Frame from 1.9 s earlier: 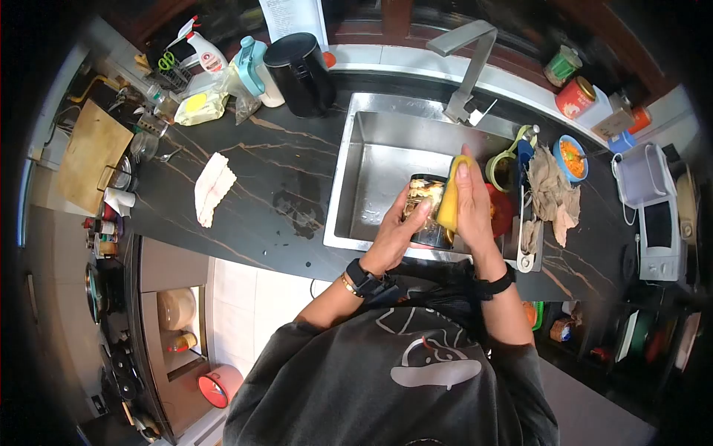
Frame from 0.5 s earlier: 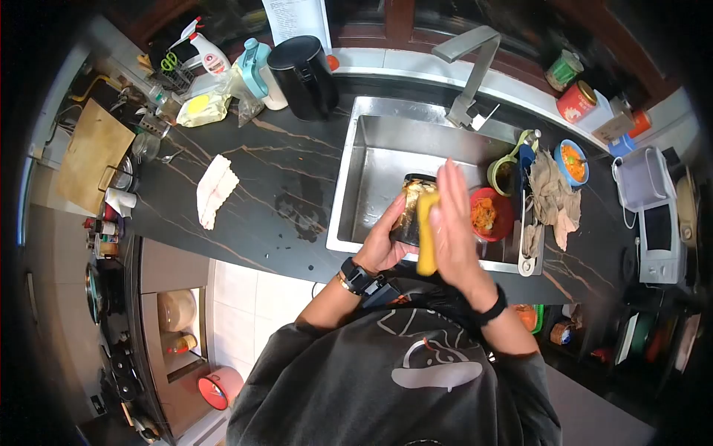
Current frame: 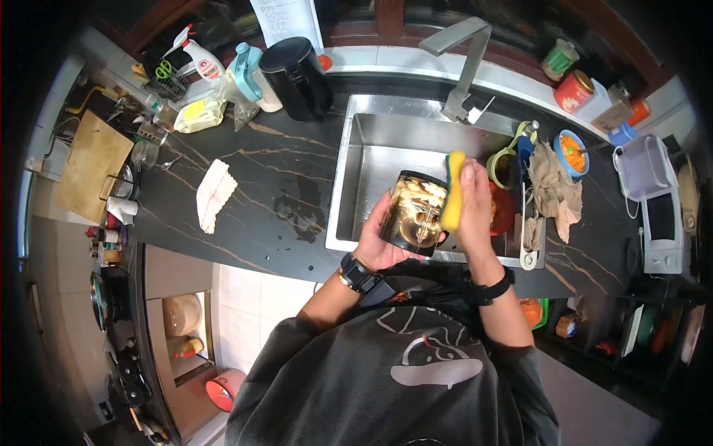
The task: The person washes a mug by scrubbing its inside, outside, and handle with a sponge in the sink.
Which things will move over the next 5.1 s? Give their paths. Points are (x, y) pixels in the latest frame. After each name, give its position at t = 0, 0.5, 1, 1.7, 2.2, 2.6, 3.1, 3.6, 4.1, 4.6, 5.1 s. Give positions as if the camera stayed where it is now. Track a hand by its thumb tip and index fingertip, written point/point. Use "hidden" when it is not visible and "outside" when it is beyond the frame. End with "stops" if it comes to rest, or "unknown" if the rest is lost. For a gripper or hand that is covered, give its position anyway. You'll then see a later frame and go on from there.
black mug with gold print: (416, 213) (412, 202) (418, 209) (413, 205) (401, 200) (410, 201) (393, 207) (397, 212) (393, 202) (393, 206) (404, 213)
yellow and green sponge: (452, 192) (438, 193) (446, 186) (439, 197) (468, 193) (435, 212) (420, 205) (419, 224) (416, 239) (433, 233) (448, 235)
left hand: (383, 188)/(434, 195) (391, 190)/(425, 187) (408, 198)/(408, 175) (405, 196)/(403, 173) (362, 181)/(416, 178) (380, 188)/(405, 174) (384, 201)/(405, 184) (394, 205)/(412, 190) (388, 200)/(404, 183) (391, 206)/(398, 180) (414, 238)/(404, 183)
right hand: (466, 163)/(454, 161) (443, 192)/(455, 158) (445, 188)/(461, 158) (438, 197)/(452, 165) (476, 198)/(489, 167) (442, 215)/(451, 176) (430, 212)/(434, 175) (430, 226)/(437, 186) (425, 239)/(433, 202) (435, 231)/(440, 212) (450, 215)/(437, 205)

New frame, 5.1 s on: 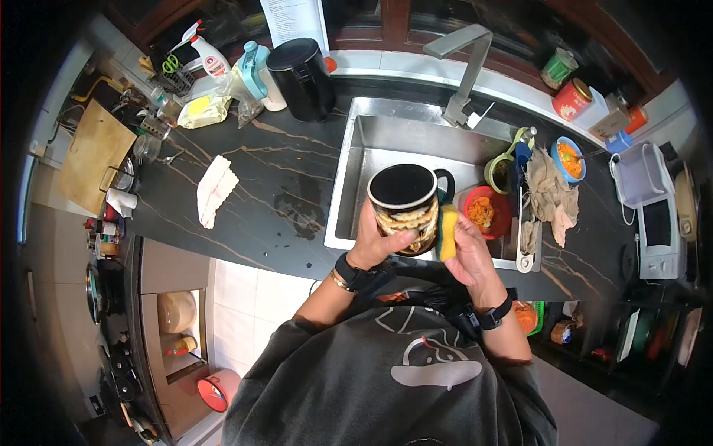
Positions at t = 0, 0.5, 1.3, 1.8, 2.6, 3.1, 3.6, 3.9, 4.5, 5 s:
black mug with gold print: (404, 207) (427, 222) (413, 219) (392, 194) (414, 232) (414, 215) (421, 212) (404, 197) (421, 208) (413, 205)
yellow and green sponge: (447, 232) (463, 194) (456, 223) (439, 228) (456, 209) (488, 177) (441, 171) (419, 209) (444, 179) (457, 189)
left hand: (415, 231)/(406, 179) (440, 251)/(422, 189) (418, 233)/(419, 191) (364, 182)/(396, 169) (388, 196)/(440, 207) (384, 192)/(434, 194) (423, 202)/(432, 188) (407, 187)/(416, 180) (403, 185)/(418, 186) (388, 184)/(414, 181)
right hand: (449, 213)/(436, 202) (461, 197)/(464, 178) (446, 211)/(442, 209) (445, 215)/(437, 207) (457, 206)/(439, 188) (497, 173)/(483, 156) (450, 173)/(465, 139) (428, 213)/(440, 171) (451, 184)/(456, 156) (467, 186)/(460, 171)

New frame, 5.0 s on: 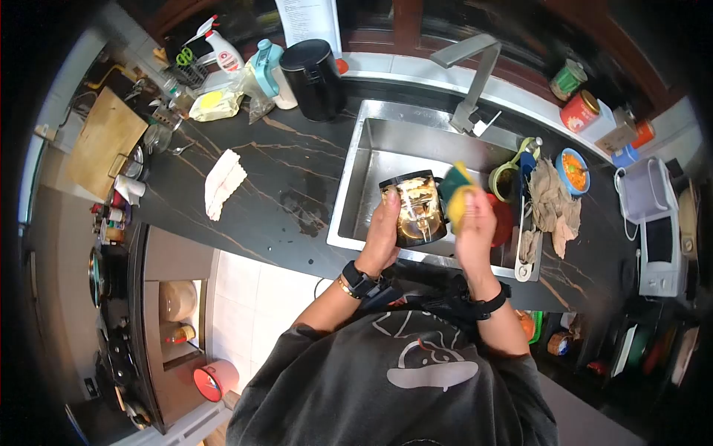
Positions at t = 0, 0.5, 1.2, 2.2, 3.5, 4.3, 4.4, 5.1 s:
black mug with gold print: (413, 209) (440, 207) (498, 218) (495, 197) (500, 204) (478, 205) (489, 212) (492, 229)
yellow and green sponge: (458, 195) (461, 239) (519, 204) (513, 175) (516, 225) (546, 226) (530, 227) (522, 204)
left hand: (390, 187)/(416, 185) (444, 213)/(436, 189) (504, 229)/(484, 202) (491, 195)/(498, 198) (507, 224)/(468, 178) (444, 184)/(476, 175) (458, 185)/(492, 183) (473, 194)/(500, 198)
right hand: (467, 192)/(461, 178) (476, 220)/(458, 210) (521, 188)/(513, 195) (519, 181)/(523, 155) (521, 205)/(511, 197) (536, 235)/(538, 211) (536, 231)/(541, 204) (528, 212)/(528, 179)

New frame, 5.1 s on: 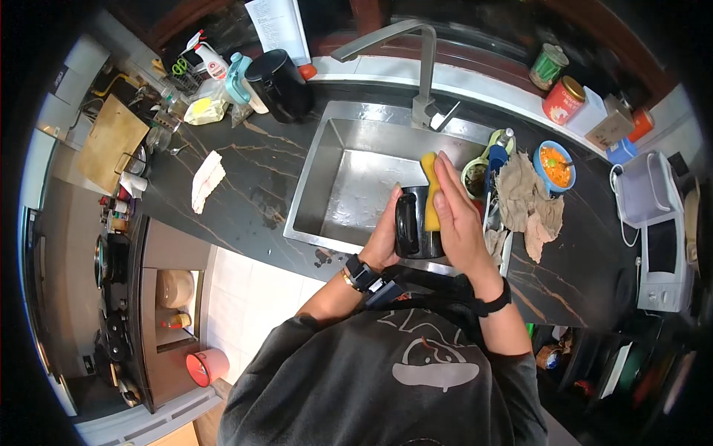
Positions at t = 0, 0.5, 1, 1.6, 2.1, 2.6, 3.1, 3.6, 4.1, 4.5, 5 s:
black mug with gold print: (417, 222) (407, 218) (405, 211) (414, 221) (415, 230) (417, 233) (405, 226) (395, 219) (397, 210) (403, 224) (412, 223)
yellow and green sponge: (430, 192) (424, 209) (412, 247) (434, 247) (430, 219) (434, 201) (420, 207) (416, 214) (408, 236) (424, 210) (444, 200)
left hand: (390, 185)/(430, 189) (380, 181)/(420, 184) (386, 179)/(413, 184) (407, 187)/(416, 196) (421, 197)/(417, 199) (414, 202)/(416, 196) (380, 188)/(418, 195) (370, 181)/(411, 185) (368, 177)/(409, 181) (375, 183)/(416, 190) (379, 179)/(422, 188)
right hand: (439, 200)/(437, 163) (433, 210)/(434, 173) (418, 247)/(411, 219) (439, 243)/(431, 229) (438, 214)/(445, 197) (442, 195)/(446, 187) (430, 211)/(429, 184) (427, 218)/(422, 193) (418, 239)/(413, 217) (429, 214)/(433, 183) (456, 193)/(438, 178)

